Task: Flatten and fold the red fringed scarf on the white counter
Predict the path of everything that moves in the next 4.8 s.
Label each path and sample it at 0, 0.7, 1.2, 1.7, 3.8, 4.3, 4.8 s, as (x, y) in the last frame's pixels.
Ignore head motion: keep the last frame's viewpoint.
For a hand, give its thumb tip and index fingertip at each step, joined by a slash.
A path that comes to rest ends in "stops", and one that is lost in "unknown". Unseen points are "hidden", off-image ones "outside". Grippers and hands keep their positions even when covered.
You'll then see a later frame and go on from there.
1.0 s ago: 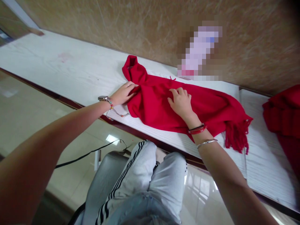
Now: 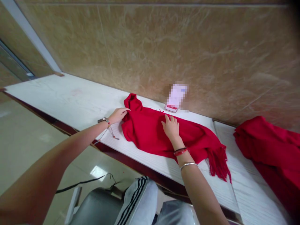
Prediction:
red fringed scarf: (171, 135) (170, 134) (173, 132) (168, 133) (162, 109) (155, 121) (153, 121)
left hand: (128, 111)/(133, 110) (140, 115)/(145, 116) (135, 108)/(138, 107) (145, 68)/(150, 76) (105, 84)/(106, 87) (126, 109)/(132, 103) (136, 118)/(141, 113)
right hand: (163, 122)/(164, 116) (160, 122)/(161, 113) (166, 118)/(162, 116) (168, 117)/(166, 117) (247, 105)/(242, 107) (189, 124)/(187, 123) (171, 124)/(167, 124)

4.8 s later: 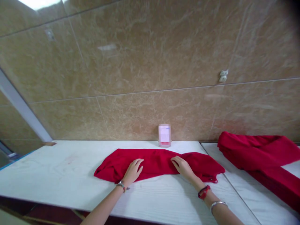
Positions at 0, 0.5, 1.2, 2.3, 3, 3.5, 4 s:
red fringed scarf: (157, 163) (157, 163) (151, 167) (149, 164) (148, 165) (153, 165) (155, 164)
left hand: (142, 166)/(144, 159) (151, 168)/(152, 156) (160, 159)/(158, 156) (148, 150)/(146, 151) stops
right hand: (173, 161)/(170, 161) (169, 157)/(165, 158) (179, 168)/(178, 161) (186, 156)/(183, 154) (199, 160)/(196, 157) (205, 163)/(208, 165) (199, 139)/(199, 142)

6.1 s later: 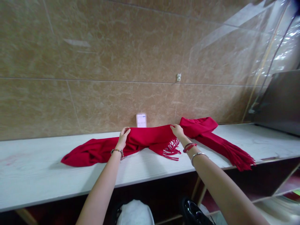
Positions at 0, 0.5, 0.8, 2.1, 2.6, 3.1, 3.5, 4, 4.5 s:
red fringed scarf: (131, 142) (134, 141) (135, 136) (145, 151) (136, 150) (136, 148) (137, 147) (147, 141) (149, 144)
left hand: (130, 130)/(130, 129) (132, 130)/(131, 131) (126, 121)/(124, 122) (143, 151)/(141, 145) (127, 144)/(126, 142) (123, 140)/(124, 142) (132, 132)/(133, 132) (125, 137)/(125, 136) (119, 145)/(119, 144)
right hand: (171, 126)/(169, 128) (175, 121)/(174, 123) (173, 115)/(172, 115) (153, 147)/(151, 139) (154, 133)/(153, 135) (159, 128)/(157, 126) (136, 133)/(134, 134) (161, 128)/(160, 125) (140, 133)/(138, 134)

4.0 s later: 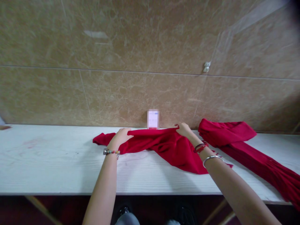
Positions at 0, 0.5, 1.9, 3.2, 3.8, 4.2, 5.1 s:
red fringed scarf: (157, 142) (159, 148) (163, 146) (164, 144) (163, 154) stops
left hand: (133, 136)/(133, 134) (126, 144)/(126, 142) (133, 148)/(134, 142) (108, 141)/(112, 141) (128, 139)/(130, 137) (118, 144)/(117, 143) (134, 136)/(130, 137)
right hand: (176, 129)/(174, 126) (150, 134)/(147, 135) (163, 124)/(162, 125) (175, 127)/(175, 128) (154, 139)/(152, 140) (168, 135)/(167, 136) (165, 141)/(165, 142)

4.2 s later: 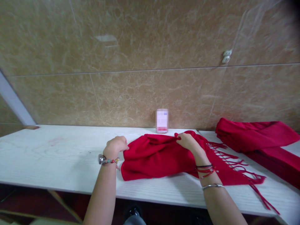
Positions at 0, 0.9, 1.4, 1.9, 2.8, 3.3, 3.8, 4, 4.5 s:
red fringed scarf: (173, 156) (175, 159) (170, 159) (168, 168) (160, 168) (154, 161) (156, 164) (157, 167) (151, 162)
left hand: (126, 145)/(125, 144) (142, 137)/(138, 138) (140, 140)/(144, 140) (148, 148)/(145, 150) (138, 141)/(135, 143) (131, 128)/(132, 131) (127, 139)/(127, 143) (141, 142)/(140, 140) (115, 133)/(117, 134)
right hand: (179, 137)/(178, 137) (176, 143)/(175, 144) (170, 133)/(167, 131) (161, 141)/(163, 138) (158, 134)/(158, 135) (155, 118)/(152, 120) (173, 140)/(173, 142) (152, 135)/(153, 133) (159, 127)/(158, 129)

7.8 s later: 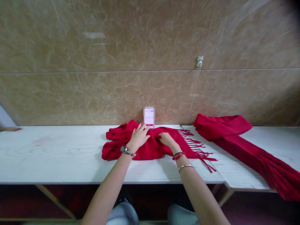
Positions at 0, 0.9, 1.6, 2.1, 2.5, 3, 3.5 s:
red fringed scarf: (150, 145) (151, 145) (156, 149) (150, 145) stops
left hand: (149, 137)/(150, 129) (142, 129)/(144, 121) (152, 136)/(154, 133) (143, 121)/(144, 123) (145, 128)/(147, 126) (102, 128)/(104, 125) (153, 126)/(153, 125)
right hand: (160, 139)/(158, 139) (160, 122)/(159, 123) (170, 114)/(169, 116) (155, 127)/(153, 120) (152, 126)/(150, 126) (178, 111)/(176, 115) (161, 118)/(159, 120)

